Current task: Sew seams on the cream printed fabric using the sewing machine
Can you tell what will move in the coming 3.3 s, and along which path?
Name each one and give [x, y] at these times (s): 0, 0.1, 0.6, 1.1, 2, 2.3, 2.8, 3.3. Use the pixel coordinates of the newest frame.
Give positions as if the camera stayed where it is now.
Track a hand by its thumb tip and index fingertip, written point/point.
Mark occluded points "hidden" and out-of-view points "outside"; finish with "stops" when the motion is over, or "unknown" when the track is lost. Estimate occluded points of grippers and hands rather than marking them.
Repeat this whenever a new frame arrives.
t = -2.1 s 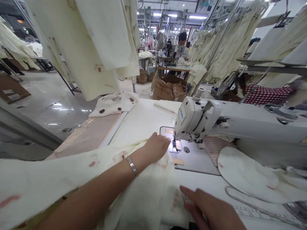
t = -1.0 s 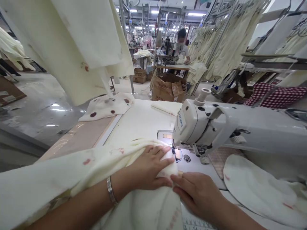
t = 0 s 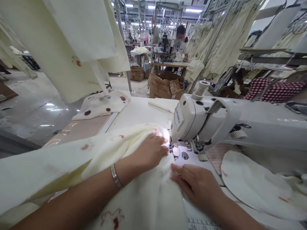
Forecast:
cream printed fabric garment: [122, 163] [121, 161] [119, 143] [116, 144] [118, 142] [118, 141] [118, 142] [111, 146]
left hand: [168, 151]/[166, 153] [165, 148]/[166, 151] [165, 128]/[168, 126] [168, 173]/[165, 178] [168, 160]/[170, 148] [169, 162]/[168, 164] [171, 162]/[170, 166] [154, 152]/[155, 146]
right hand: [176, 176]/[173, 168] [175, 178]/[174, 169] [185, 160]/[181, 157] [175, 178]/[174, 171] [176, 167]/[173, 165] [177, 167]/[174, 169] [184, 158]/[182, 157] unknown

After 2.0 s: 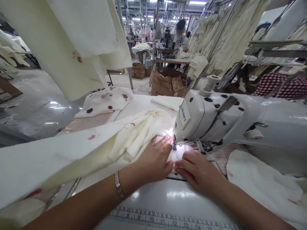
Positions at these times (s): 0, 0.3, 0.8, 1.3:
cream printed fabric garment: [120, 141] [120, 139] [121, 140] [114, 144]
left hand: [171, 159]/[174, 147] [172, 161]/[172, 163] [174, 161]/[173, 165] [157, 150]/[158, 144]
right hand: [180, 166]/[176, 164] [181, 167]/[178, 168] [188, 157]/[185, 156] unknown

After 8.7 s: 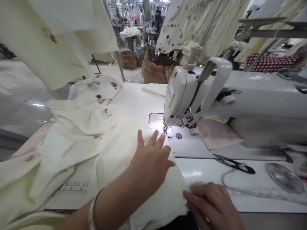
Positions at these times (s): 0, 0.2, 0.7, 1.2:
cream printed fabric garment: [106, 157] [108, 155] [102, 147] [100, 140]
left hand: [172, 160]/[167, 152] [176, 181]/[170, 160] [161, 145]/[162, 133] [158, 125]/[159, 114]
right hand: [194, 198]/[186, 192] [197, 201]/[187, 195] [175, 157]/[167, 157] [170, 142]/[163, 138]

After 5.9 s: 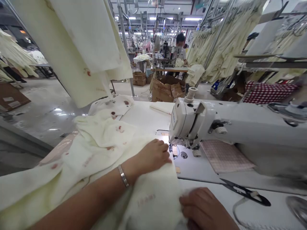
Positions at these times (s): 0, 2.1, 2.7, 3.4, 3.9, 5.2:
cream printed fabric garment: [110, 166] [82, 193] hidden hidden hidden [77, 189]
left hand: [174, 163]/[165, 162] [173, 169]/[173, 170] unknown
right hand: [191, 210]/[185, 215] outside/[175, 214] unknown

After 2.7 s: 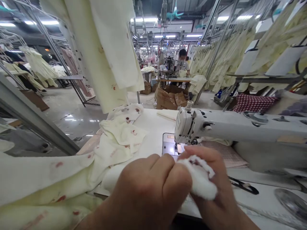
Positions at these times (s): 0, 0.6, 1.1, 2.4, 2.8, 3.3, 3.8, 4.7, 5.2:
cream printed fabric garment: [108, 176] [101, 178] [123, 178] [112, 169] [116, 167] [117, 172] [116, 173] [123, 171] [124, 170]
left hand: [173, 175]/[174, 180] [148, 159]/[151, 165] [152, 122]/[152, 127] [151, 148]/[158, 150] [166, 163]/[167, 165] [166, 162]/[169, 163] [165, 163]/[168, 165] [169, 158]/[168, 161] [170, 159]/[169, 161]
right hand: [185, 178]/[186, 154] [197, 162]/[204, 161] [177, 204]/[179, 165] unknown

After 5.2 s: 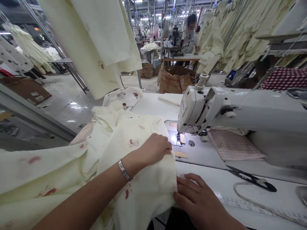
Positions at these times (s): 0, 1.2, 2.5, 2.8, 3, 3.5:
cream printed fabric garment: [115, 163] [128, 147] hidden hidden [121, 141] [121, 152]
left hand: [170, 150]/[169, 152] [178, 151]/[181, 141] unknown
right hand: [181, 195]/[174, 199] [188, 170]/[182, 174] unknown

